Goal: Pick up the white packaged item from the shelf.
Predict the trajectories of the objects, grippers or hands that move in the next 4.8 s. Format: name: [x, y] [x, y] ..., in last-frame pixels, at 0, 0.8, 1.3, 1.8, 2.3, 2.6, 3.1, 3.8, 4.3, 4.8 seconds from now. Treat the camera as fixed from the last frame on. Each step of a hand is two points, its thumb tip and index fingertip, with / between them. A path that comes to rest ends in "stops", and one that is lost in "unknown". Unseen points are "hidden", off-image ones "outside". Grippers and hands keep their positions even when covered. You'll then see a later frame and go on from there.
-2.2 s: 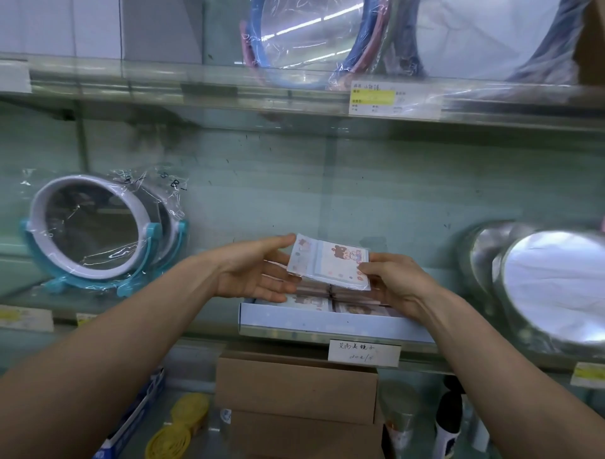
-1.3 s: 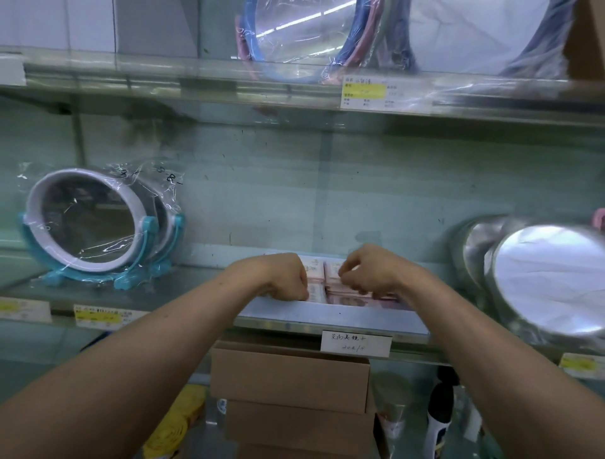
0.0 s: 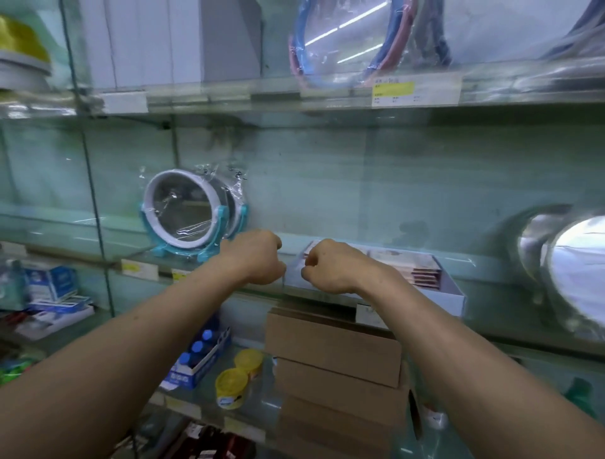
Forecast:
left hand: [281, 261]/[277, 247] [54, 268]/[66, 243] outside outside outside outside outside outside outside outside
right hand: [305, 268]/[312, 277] [64, 267]/[75, 271] outside outside outside outside outside outside outside outside

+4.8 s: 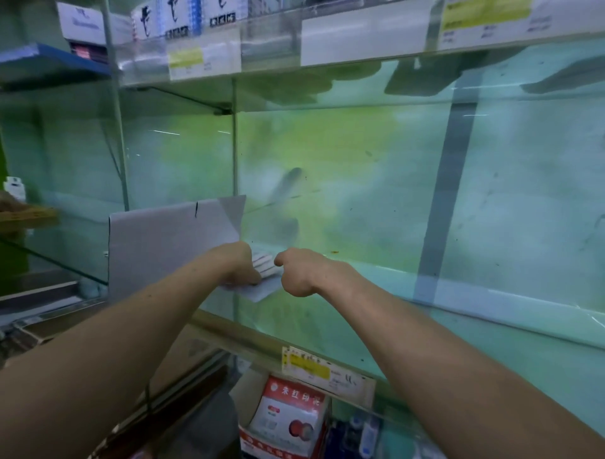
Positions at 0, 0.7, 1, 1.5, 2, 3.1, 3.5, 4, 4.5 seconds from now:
pink and white cartoon packet: [264, 259] [257, 261] [259, 241] [282, 252] [288, 264] outside hidden hidden hidden
pink and white cartoon packet: hidden hidden [241, 273] [241, 273] [260, 269] [561, 318] hidden hidden hidden
left hand: [252, 278]/[240, 279] [254, 283]/[244, 268] [245, 247]/[239, 257] [278, 255]/[263, 253] [257, 278]/[243, 274] [486, 267]/[493, 281] outside unknown
right hand: [291, 271]/[281, 263] [283, 276]/[280, 265] [285, 263]/[277, 235] [311, 250]/[304, 248] [319, 262]/[309, 261] outside unknown

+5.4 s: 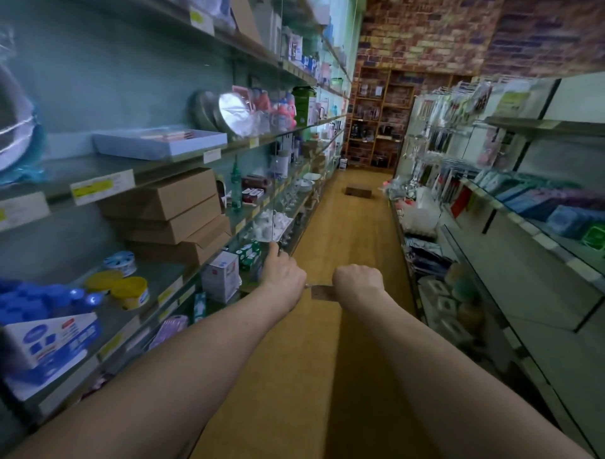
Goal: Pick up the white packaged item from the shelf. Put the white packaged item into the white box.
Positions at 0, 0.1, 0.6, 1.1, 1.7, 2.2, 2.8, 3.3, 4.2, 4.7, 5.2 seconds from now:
pink and white cartoon packet: [324, 292] [327, 283] [352, 235] [328, 209] [283, 154] [260, 114] [226, 105] [189, 101] [201, 106] [207, 107] [212, 123]
pink and white cartoon packet: hidden hidden hidden hidden hidden [238, 119] [183, 115] [176, 132] [189, 129] [165, 117] [166, 121]
left hand: [290, 283]/[289, 275] [296, 277]/[294, 269] [321, 235]/[315, 235] [300, 208]/[299, 212] [258, 162]/[260, 163] [236, 107]/[234, 112] [169, 98]/[182, 105] [165, 118]/[167, 113] [175, 113]/[186, 108] [155, 103]/[142, 86] [152, 113]/[159, 104]
right hand: [344, 288]/[341, 288] [344, 280]/[342, 280] [360, 233]/[356, 233] [336, 206]/[328, 207] [287, 150]/[284, 150] [256, 114]/[258, 113] [220, 107]/[223, 106] [194, 111]/[182, 110] [201, 114]/[185, 108] [200, 106]/[193, 95] [207, 119]/[204, 129]

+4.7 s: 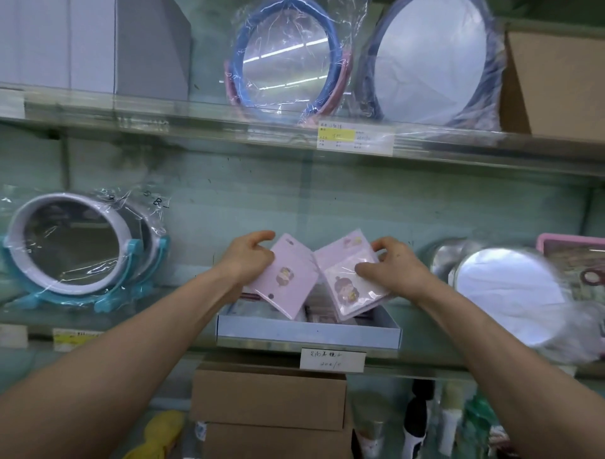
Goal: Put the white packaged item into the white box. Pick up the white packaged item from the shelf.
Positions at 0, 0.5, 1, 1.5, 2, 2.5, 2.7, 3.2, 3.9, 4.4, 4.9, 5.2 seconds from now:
pink and white cartoon packet: [351, 274] [345, 304] [329, 312] [328, 315] [331, 316] [331, 316] [331, 316] hidden hidden hidden hidden hidden
pink and white cartoon packet: [285, 275] [282, 281] [274, 282] [284, 282] [306, 263] [320, 282] [322, 285] [322, 313] [320, 314] hidden hidden hidden
left hand: [267, 256]/[275, 234] [262, 268]/[276, 258] [256, 268]/[269, 258] [265, 270]/[278, 260] [277, 258]/[284, 268] [295, 282]/[297, 273] [302, 281]/[306, 279] [286, 298]/[292, 301] [287, 299]/[300, 291] [295, 295]/[305, 297] [288, 302]/[280, 315] [257, 300]/[266, 298]
right hand: [358, 268]/[363, 250] [365, 293]/[356, 306] [351, 318]/[360, 319] [348, 313]/[353, 323] [325, 271]/[320, 281] [352, 288]/[368, 256] [339, 294]/[322, 278] [332, 313]/[351, 333] [322, 297]/[327, 308] [312, 300]/[319, 324] [312, 308]/[319, 333] [288, 324]/[307, 344]

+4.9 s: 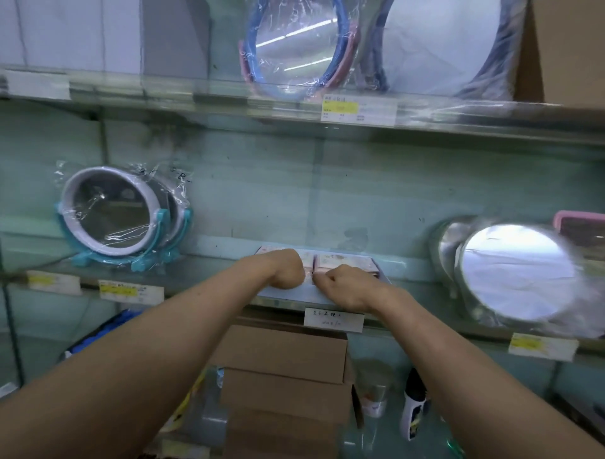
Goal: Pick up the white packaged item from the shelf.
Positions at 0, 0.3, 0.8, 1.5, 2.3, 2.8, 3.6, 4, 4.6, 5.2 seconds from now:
left hand: [295, 267]/[289, 280] [265, 262]/[275, 262] [158, 328]/[167, 296] outside outside outside outside outside outside outside
right hand: [316, 273]/[323, 295] [292, 282]/[309, 302] [196, 331]/[215, 332] outside outside outside outside outside outside outside

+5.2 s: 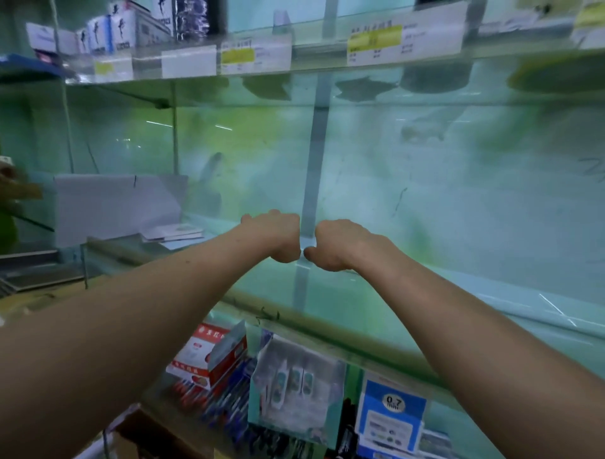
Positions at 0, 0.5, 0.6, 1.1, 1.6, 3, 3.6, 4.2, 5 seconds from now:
pink and white cartoon packet: [173, 231] [173, 231] [173, 231] [173, 231] [165, 233] [184, 223] [188, 241] [207, 220] [319, 258]
pink and white cartoon packet: hidden hidden hidden hidden [145, 233] [145, 233] [164, 226] [181, 193] [281, 220]
left hand: [291, 245]/[291, 224] [256, 228]/[263, 212] [245, 228]/[252, 211] [203, 217]/[215, 205] [187, 227]/[187, 223] [180, 222]/[182, 227] [180, 239]/[184, 237] [196, 200]/[198, 204] [311, 231]/[316, 235]
right hand: [310, 247]/[319, 245] [274, 234]/[285, 237] [261, 233]/[271, 238] [222, 232]/[234, 233] [193, 242]/[192, 240] [211, 221]/[206, 225] [219, 241]/[215, 244] [234, 232]/[236, 228] [375, 286]/[371, 281]

